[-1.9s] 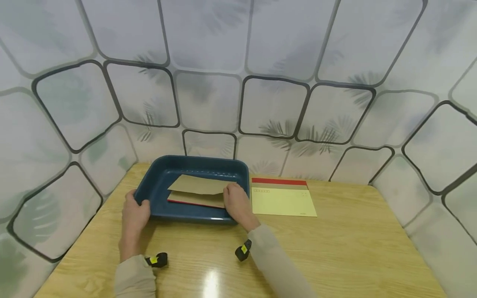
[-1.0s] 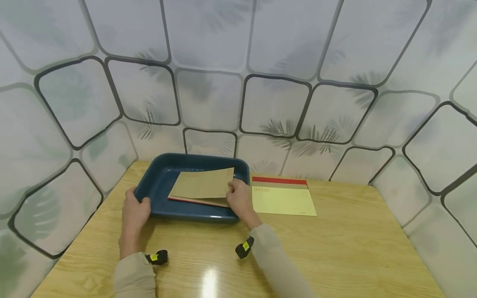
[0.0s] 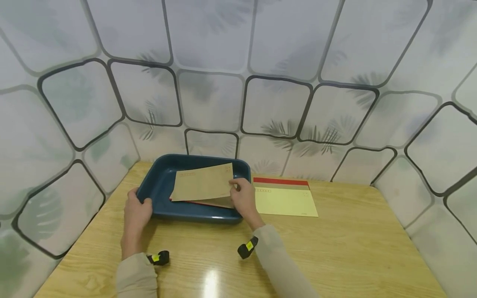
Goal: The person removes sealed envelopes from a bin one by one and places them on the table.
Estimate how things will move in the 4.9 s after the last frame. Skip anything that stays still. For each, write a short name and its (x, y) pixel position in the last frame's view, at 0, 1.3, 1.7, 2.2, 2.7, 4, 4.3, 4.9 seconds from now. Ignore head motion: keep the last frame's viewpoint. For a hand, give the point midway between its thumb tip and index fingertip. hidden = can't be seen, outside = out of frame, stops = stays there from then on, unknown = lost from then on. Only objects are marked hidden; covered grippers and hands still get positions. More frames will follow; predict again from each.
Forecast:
brown paper envelope: (203, 183) (227, 178) (232, 178) (245, 179) (263, 179) (284, 206) stops
right hand: (231, 184) (257, 185) (262, 186) (275, 188) (295, 190) (317, 211) (316, 209) (314, 208)

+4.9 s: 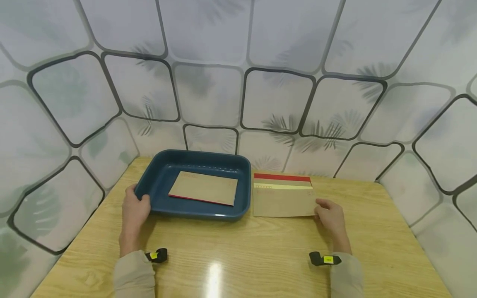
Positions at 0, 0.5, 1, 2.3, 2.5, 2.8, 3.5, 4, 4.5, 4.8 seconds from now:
right hand: (316, 205) (319, 205) (322, 205) (319, 200) (317, 198) (312, 194) (301, 191) (299, 190) (296, 190) (292, 190)

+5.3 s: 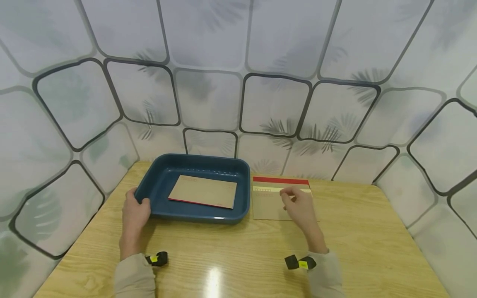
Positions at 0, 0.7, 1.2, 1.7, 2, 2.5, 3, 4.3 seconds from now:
right hand: (281, 194) (262, 201) (252, 206) (246, 207) (240, 207) (227, 206) (220, 203) (222, 203)

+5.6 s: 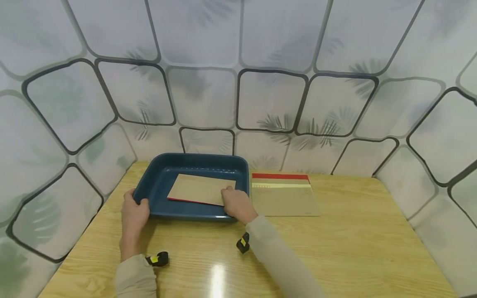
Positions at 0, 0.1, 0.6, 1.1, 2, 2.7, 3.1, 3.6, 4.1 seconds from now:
brown paper envelope: (202, 189) (202, 189) (203, 189) (202, 189) (203, 180) (201, 180) (205, 181) (204, 178) (200, 179)
right hand: (226, 200) (226, 200) (226, 199) (225, 200) (224, 194) (223, 187) (227, 185) (228, 185) (225, 187)

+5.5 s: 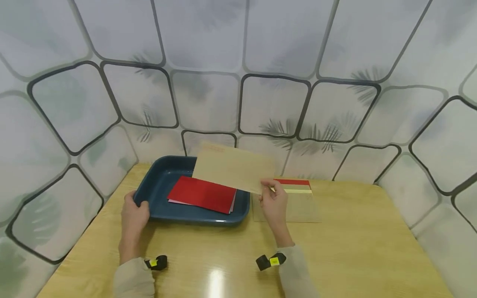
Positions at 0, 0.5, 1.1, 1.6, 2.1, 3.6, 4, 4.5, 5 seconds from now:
brown paper envelope: (233, 168) (250, 175) (275, 181) (284, 195) (286, 201) (283, 210) stops
right hand: (262, 184) (280, 183) (304, 188) (316, 199) (319, 201) (314, 213) stops

